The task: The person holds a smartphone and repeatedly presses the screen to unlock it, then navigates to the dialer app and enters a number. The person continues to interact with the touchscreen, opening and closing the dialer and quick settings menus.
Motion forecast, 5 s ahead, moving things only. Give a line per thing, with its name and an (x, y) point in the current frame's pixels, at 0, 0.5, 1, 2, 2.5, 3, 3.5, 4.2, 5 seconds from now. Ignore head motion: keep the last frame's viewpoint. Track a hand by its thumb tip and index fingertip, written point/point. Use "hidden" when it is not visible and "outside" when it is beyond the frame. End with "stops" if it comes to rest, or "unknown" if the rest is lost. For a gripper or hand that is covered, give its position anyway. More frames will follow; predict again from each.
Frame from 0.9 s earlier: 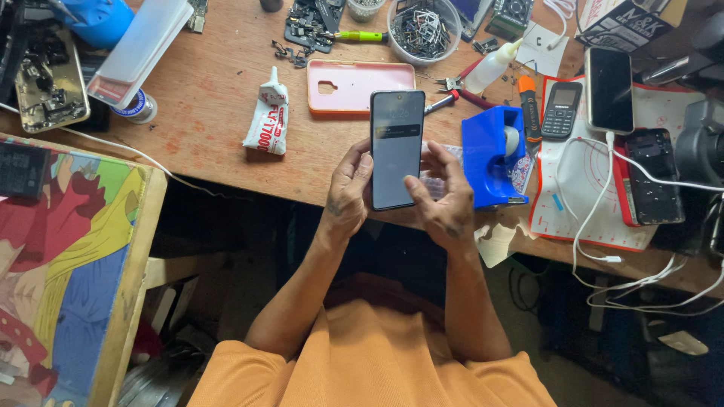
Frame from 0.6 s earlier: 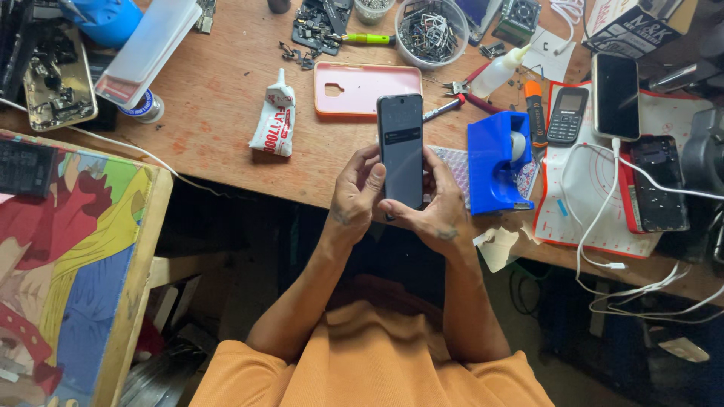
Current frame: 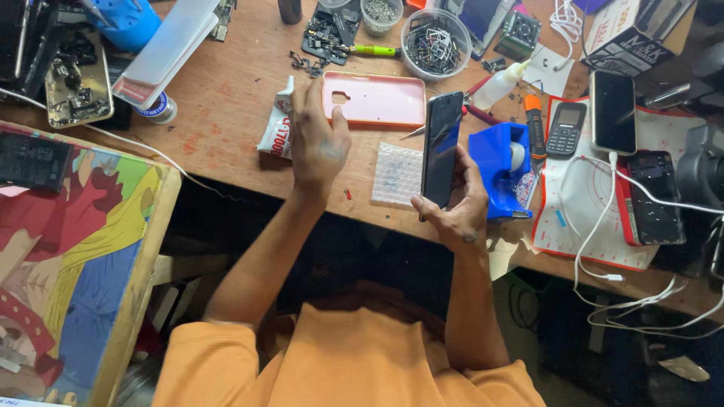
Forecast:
black touchscreen smartphone: (440, 153) (453, 158) (453, 160) (456, 160) (443, 159) (393, 185) (391, 179) (389, 174) (387, 163)
orange phone case with pink lining: (372, 101) (364, 98) (368, 95) (348, 87) (375, 146) (389, 183) (388, 179) (388, 173) (387, 163)
left hand: (336, 106)/(318, 73) (316, 64)/(308, 39) (325, 88)/(337, 76) (304, 87)/(306, 66) (328, 117)/(340, 120) (340, 141)/(361, 140) (349, 146)/(356, 144) (336, 148)/(351, 145) (362, 194)/(332, 124)
right hand: (413, 198)/(447, 144) (427, 203)/(459, 153) (427, 204)/(458, 154) (429, 204)/(463, 153) (422, 218)/(459, 149) (414, 228)/(406, 156) (408, 217)/(408, 149) (456, 158)/(444, 154) (442, 187)/(452, 143)

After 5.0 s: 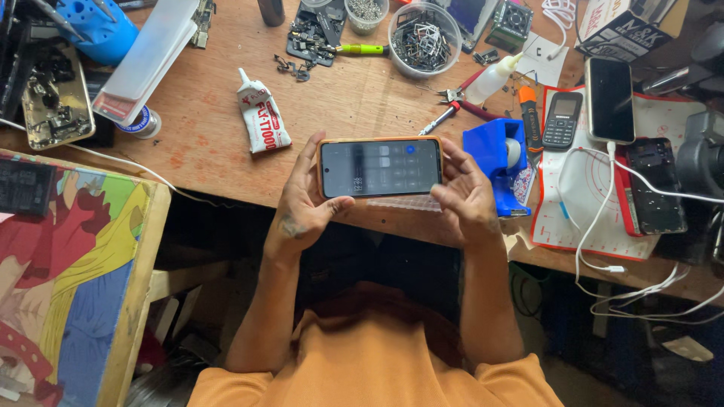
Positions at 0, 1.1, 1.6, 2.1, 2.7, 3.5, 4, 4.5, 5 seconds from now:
black touchscreen smartphone: (379, 167) (376, 166) (376, 166) (382, 163) (383, 167) (384, 168) (375, 144) (364, 148) (380, 158)
orange phone case with pink lining: (379, 167) (376, 166) (376, 166) (382, 163) (383, 167) (384, 168) (375, 144) (364, 148) (380, 158)
left hand: (355, 201)/(321, 132) (351, 200)/(320, 134) (349, 201)/(322, 134) (346, 197)/(341, 147) (344, 196)/(342, 159) (336, 199)/(331, 145) (326, 151)/(344, 146) (322, 145)/(352, 129) (343, 143)/(374, 129)
right hand: (435, 189)/(443, 144) (426, 192)/(432, 162) (431, 192)/(427, 166) (435, 186)/(432, 166) (431, 186)/(430, 165) (409, 208)/(447, 143) (395, 211)/(432, 159) (392, 207)/(412, 166) (408, 187)/(411, 145)

